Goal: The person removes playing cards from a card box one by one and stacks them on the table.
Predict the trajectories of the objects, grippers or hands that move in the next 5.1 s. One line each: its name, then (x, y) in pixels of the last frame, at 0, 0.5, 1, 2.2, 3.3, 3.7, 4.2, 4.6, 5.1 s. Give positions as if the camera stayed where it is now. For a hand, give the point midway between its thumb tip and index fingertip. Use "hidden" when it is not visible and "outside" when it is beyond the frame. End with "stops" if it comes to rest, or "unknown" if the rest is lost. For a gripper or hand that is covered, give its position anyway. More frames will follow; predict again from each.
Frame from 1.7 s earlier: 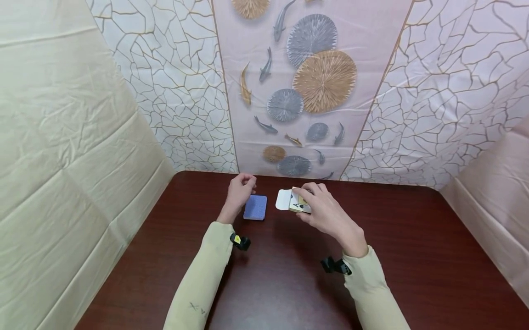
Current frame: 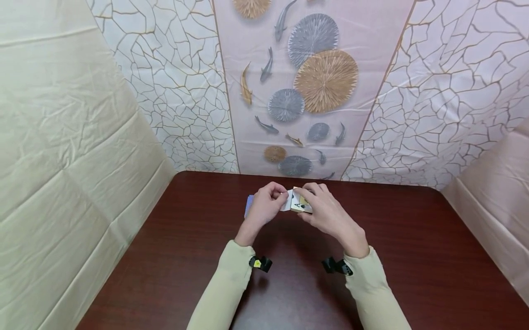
left hand: (292, 194) (295, 200) (293, 203) (292, 203) (287, 196) (283, 194) (282, 193) (278, 193) (274, 190)

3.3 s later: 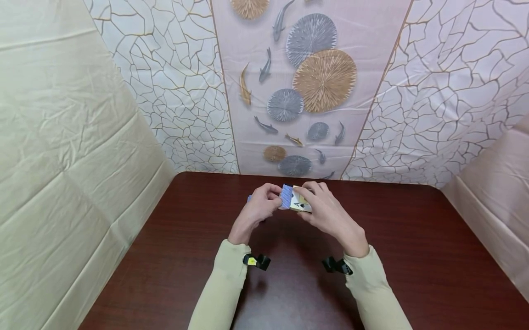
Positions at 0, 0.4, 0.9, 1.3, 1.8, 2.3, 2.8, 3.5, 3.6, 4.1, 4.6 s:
blue-backed playing card: (287, 196) (285, 195) (284, 195) (283, 194) (280, 193) (279, 193) (275, 193) (267, 192) (266, 191) (260, 195) (260, 197)
left hand: (287, 196) (283, 194) (281, 193) (278, 193) (274, 190) (271, 185) (267, 182) (264, 177) (263, 177) (261, 180) (262, 182)

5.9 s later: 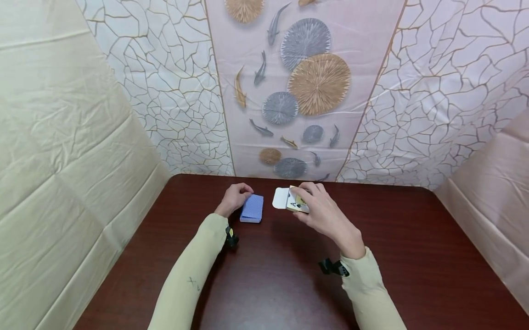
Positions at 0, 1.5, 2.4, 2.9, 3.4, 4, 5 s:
left hand: (256, 193) (256, 185) (261, 185) (264, 186) (271, 189) (281, 195) (287, 199)

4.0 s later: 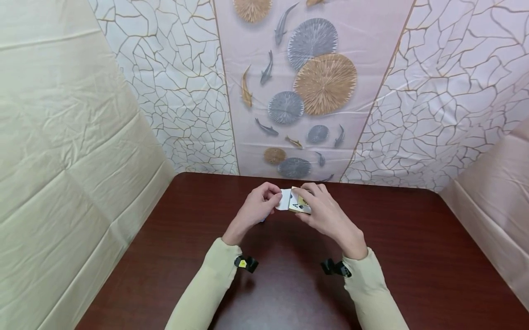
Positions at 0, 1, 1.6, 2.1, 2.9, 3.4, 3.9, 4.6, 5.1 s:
left hand: (286, 194) (292, 199) (292, 198) (291, 198) (292, 206) stops

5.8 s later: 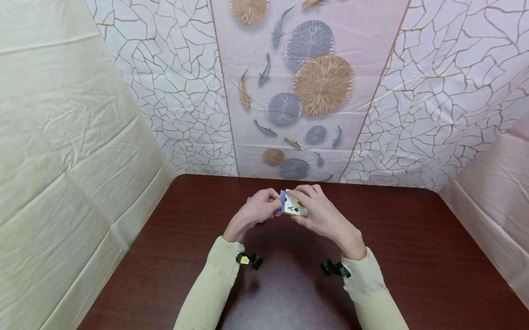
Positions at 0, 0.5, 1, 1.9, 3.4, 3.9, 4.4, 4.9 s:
blue-backed playing card: (282, 202) (281, 201) (279, 199) (280, 197) (275, 194) (274, 193) (268, 191) (265, 196)
left hand: (286, 203) (284, 203) (278, 199) (276, 198) (267, 195) (262, 192) (257, 188) (258, 185)

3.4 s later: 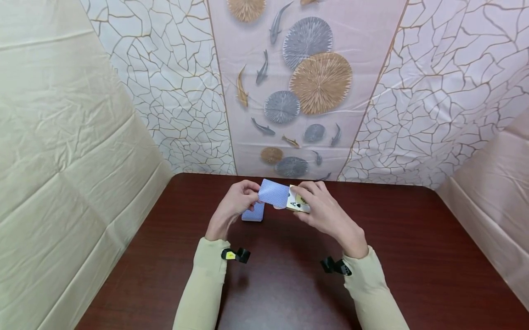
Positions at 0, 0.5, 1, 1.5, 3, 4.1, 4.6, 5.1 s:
blue-backed playing card: (274, 193) (273, 192) (266, 190) (263, 195) (255, 203) (253, 205) stops
left hand: (265, 194) (261, 191) (255, 187) (256, 184) (256, 186) (255, 190) (255, 192) (254, 194)
right hand: (297, 201) (299, 201) (302, 199) (302, 200) (310, 199) (308, 197) (306, 199) (305, 200)

